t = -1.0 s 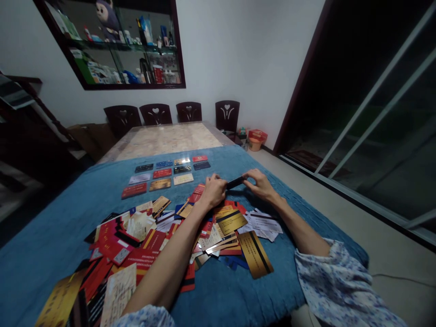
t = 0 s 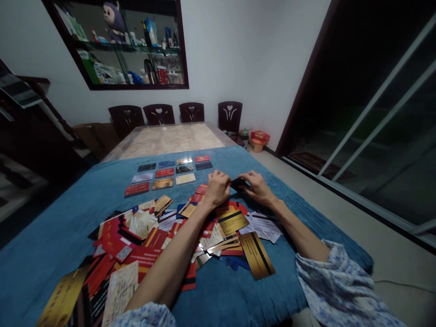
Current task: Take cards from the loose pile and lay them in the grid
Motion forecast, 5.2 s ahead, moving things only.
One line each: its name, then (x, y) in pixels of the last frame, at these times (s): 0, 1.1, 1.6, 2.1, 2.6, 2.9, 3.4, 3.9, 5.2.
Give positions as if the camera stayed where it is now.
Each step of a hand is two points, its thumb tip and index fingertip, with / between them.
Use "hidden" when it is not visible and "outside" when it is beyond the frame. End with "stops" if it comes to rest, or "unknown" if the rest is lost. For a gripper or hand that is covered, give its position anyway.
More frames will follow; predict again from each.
black card with white lettering: (238, 183) (239, 185) (237, 186) (237, 186) (237, 187) (236, 188) (231, 188) (214, 191) (158, 184)
left hand: (229, 183)/(231, 185) (225, 189)/(232, 185) (226, 193)/(230, 185) (227, 194)/(229, 185) (228, 194)/(229, 185) (226, 194)/(227, 188) (221, 193)/(221, 188) (206, 197)/(206, 192) (148, 192)/(152, 186)
right hand: (241, 185)/(236, 179) (245, 187)/(240, 182) (245, 192)/(239, 180) (246, 192)/(239, 180) (245, 192)/(238, 180) (243, 193)/(237, 182) (238, 194)/(233, 183) (223, 197)/(219, 186) (168, 189)/(168, 183)

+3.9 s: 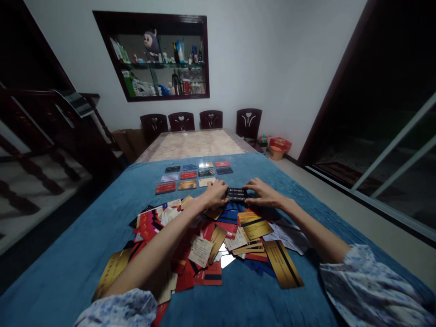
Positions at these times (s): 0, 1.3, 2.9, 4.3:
black card with white lettering: (236, 194) (184, 184) (175, 171) (175, 172)
left hand: (228, 200)/(227, 195) (175, 191)/(178, 185) (168, 177)/(171, 173) (167, 178)/(169, 172)
right hand: (245, 202)/(240, 190) (192, 189)/(192, 184) (181, 174)/(181, 170) (182, 174)/(183, 171)

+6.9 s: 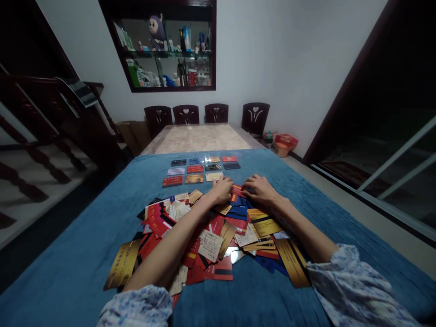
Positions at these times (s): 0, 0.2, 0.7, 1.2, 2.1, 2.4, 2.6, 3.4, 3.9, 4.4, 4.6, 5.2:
red card with pale lettering: (237, 191) (239, 191) (240, 192) (242, 192) (243, 192) (242, 189) (242, 189) (248, 183) (247, 185) (242, 186) (241, 185) (238, 186)
left hand: (229, 192)/(234, 191) (231, 194)/(238, 192) (230, 195)/(234, 196) (234, 195)/(234, 199) (235, 191)/(234, 196) (232, 188)/(236, 191) (230, 187)/(235, 190) (233, 186)/(239, 185) (239, 184)/(245, 182) (233, 186)/(239, 182) (229, 186)/(236, 181) (228, 187)/(233, 181)
right hand: (242, 191)/(242, 191) (242, 195)/(242, 192) (244, 198)/(241, 194) (247, 199)/(245, 196) (252, 192)/(246, 192) (252, 189)/(248, 189) (253, 190)/(249, 190) (254, 181)/(253, 181) (249, 181)/(246, 181) (247, 186)/(243, 181) (249, 189)/(243, 181) (249, 190)/(242, 179)

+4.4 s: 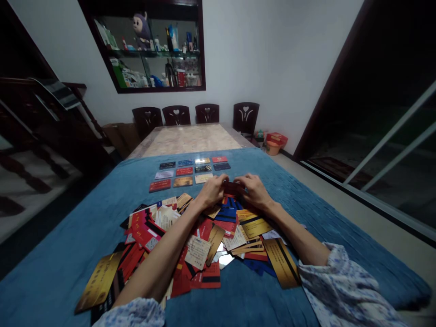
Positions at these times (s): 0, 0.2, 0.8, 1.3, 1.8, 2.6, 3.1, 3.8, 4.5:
red card with pale lettering: (232, 187) (231, 187) (229, 187) (230, 187) (231, 187) (231, 188) (223, 190) (199, 195) (170, 189)
left hand: (222, 188)/(229, 184) (218, 188)/(225, 183) (218, 189)/(222, 183) (221, 192)/(225, 184) (222, 193)/(225, 185) (222, 194)/(222, 190) (214, 197)/(216, 190) (191, 202)/(195, 192) (162, 197)/(168, 187)
right hand: (237, 187)/(233, 183) (239, 190)/(232, 182) (239, 191)/(232, 180) (239, 193)/(234, 180) (239, 193)/(235, 181) (239, 194)/(234, 185) (229, 198)/(225, 188) (208, 201)/(205, 192) (180, 195)/(177, 185)

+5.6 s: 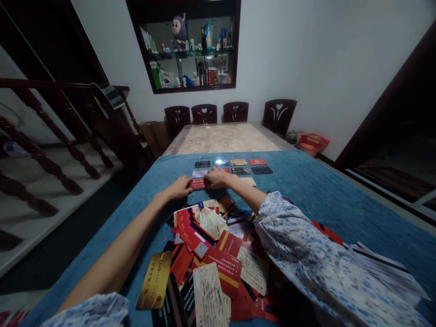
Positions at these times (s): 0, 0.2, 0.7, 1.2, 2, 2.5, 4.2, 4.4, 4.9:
black and gold card: (226, 204) (226, 204) (226, 204) (226, 204) (226, 204) hidden (223, 204) (222, 204) (219, 212)
left hand: (191, 190)/(193, 187) (190, 190)/(192, 188) (189, 191)/(192, 187) (189, 191)/(194, 184) (188, 191)/(187, 185) (190, 201)/(192, 196) (217, 231)/(218, 214) (216, 229)/(217, 218) (210, 221)/(216, 217)
right hand: (207, 188)/(207, 183) (208, 189)/(208, 184) (209, 188)/(207, 184) (209, 187)/(206, 182) (213, 189)/(206, 185) (215, 213)/(205, 214) (222, 215)/(221, 217) (221, 214)/(223, 217) (223, 206)/(223, 210)

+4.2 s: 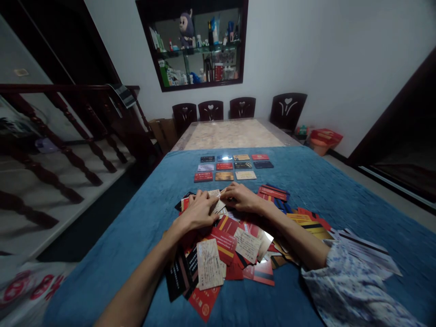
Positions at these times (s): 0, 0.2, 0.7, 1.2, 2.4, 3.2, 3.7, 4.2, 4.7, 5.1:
black and gold card: (223, 193) (223, 192) (220, 199) (215, 198) (215, 194) stops
left hand: (218, 216)/(220, 202) (217, 214)/(219, 205) (212, 207)/(218, 205) (203, 202)/(214, 195) (205, 198)/(212, 197) (211, 199)/(211, 201) (207, 197)/(210, 195) (206, 196)/(212, 188) stops
right hand: (223, 203)/(222, 205) (222, 202)/(224, 205) (224, 194)/(224, 198) (228, 193)/(222, 192) (226, 194)/(221, 193) (223, 198)/(222, 199) (224, 191)/(219, 191) (224, 190)/(220, 190) (229, 198)/(219, 186) (229, 200)/(220, 185)

